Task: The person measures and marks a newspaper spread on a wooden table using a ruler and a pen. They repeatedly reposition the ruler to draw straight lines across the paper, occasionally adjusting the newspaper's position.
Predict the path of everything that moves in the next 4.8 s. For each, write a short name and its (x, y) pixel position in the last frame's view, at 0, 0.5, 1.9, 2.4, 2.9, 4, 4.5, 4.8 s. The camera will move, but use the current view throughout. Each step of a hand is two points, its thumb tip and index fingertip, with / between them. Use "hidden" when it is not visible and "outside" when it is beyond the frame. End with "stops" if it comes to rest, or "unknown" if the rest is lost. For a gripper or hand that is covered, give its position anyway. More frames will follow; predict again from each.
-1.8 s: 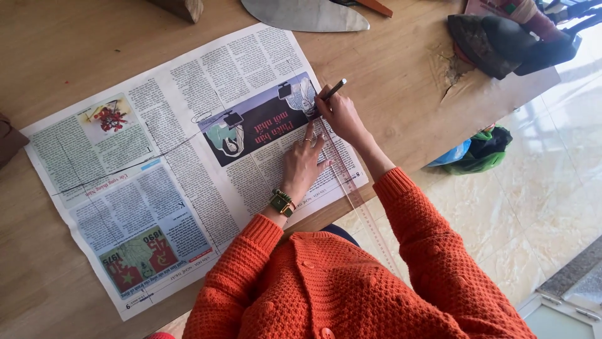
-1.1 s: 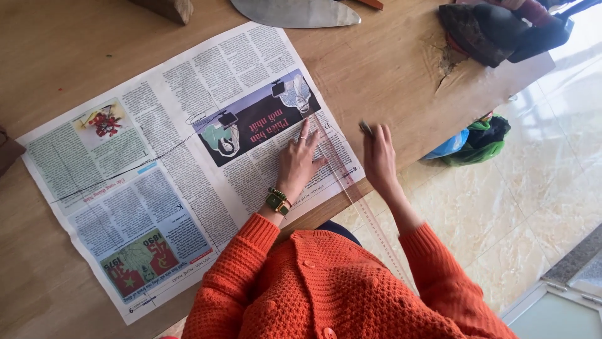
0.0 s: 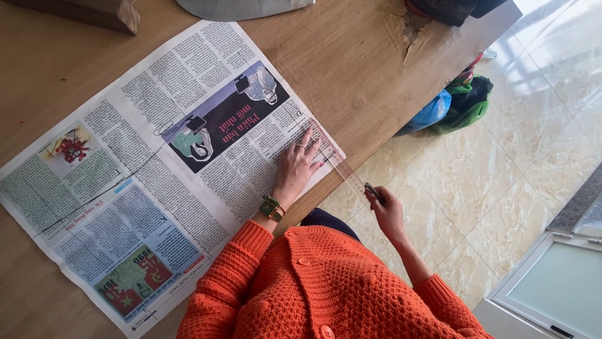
transparent pink ruler: (371, 202) (370, 201) (368, 196) (322, 170) (206, 139) (244, 237) stops
black and silver pen: (375, 193) (376, 193) (374, 189) (335, 169) (313, 128) (313, 182) (329, 181) (315, 179)
left hand: (322, 161)/(318, 143) (324, 160)/(319, 142) (326, 162)/(320, 140) (327, 176)/(328, 167) (250, 181)/(274, 176) (257, 229)/(249, 212) (259, 228)/(254, 211) (258, 237)/(252, 221)
right hand: (366, 195)/(365, 195) (366, 194)/(365, 195) (365, 192)/(364, 196) (321, 171)/(316, 171) (309, 133)/(307, 127) (318, 184)/(311, 170) (329, 174)/(324, 167) (323, 174)/(315, 166)

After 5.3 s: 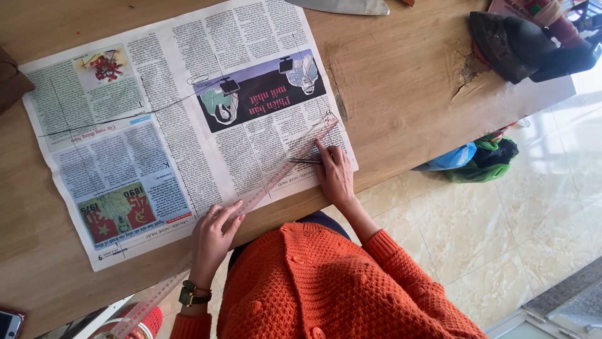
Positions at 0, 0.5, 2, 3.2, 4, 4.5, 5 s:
transparent pink ruler: (233, 218) (237, 220) (242, 222) (245, 220) (229, 215) (238, 201) (225, 204)
black and silver pen: (308, 161) (307, 161) (305, 160) (304, 160) (306, 158) (316, 147) (296, 176)
left hand: (243, 220)/(243, 204) (247, 221)/(244, 204) (254, 209)/(258, 199) (262, 212)/(261, 193) (245, 210)/(237, 199) (253, 198)/(247, 185) (233, 202)/(216, 198)
right hand: (318, 164)/(317, 143) (317, 164)/(316, 144) (314, 164)/(314, 143) (314, 164)/(312, 143) (312, 161)/(311, 140) (322, 151)/(323, 132) (307, 178)/(303, 160)

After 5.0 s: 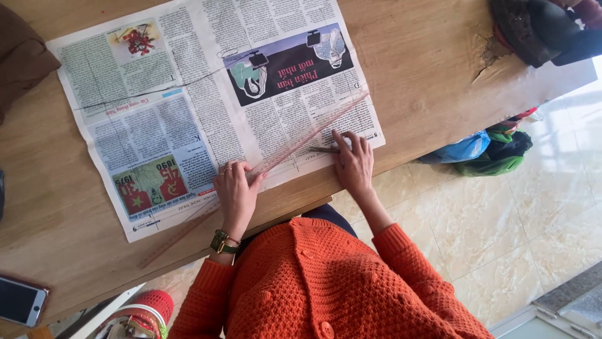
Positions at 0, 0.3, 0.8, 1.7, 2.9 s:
transparent pink ruler: (256, 177) (257, 172) (244, 180) (239, 183) (220, 200)
black and silver pen: (325, 150) (341, 144) (372, 93) (356, 71) (328, 187)
left hand: (264, 175)/(248, 170) (268, 169)/(255, 160) (254, 175)/(243, 166) (246, 184)/(234, 175) (238, 201)/(231, 188)
right hand: (336, 152)/(333, 132) (351, 150)/(353, 128) (369, 101)/(374, 89) (362, 62)/(369, 33) (339, 182)/(332, 168)

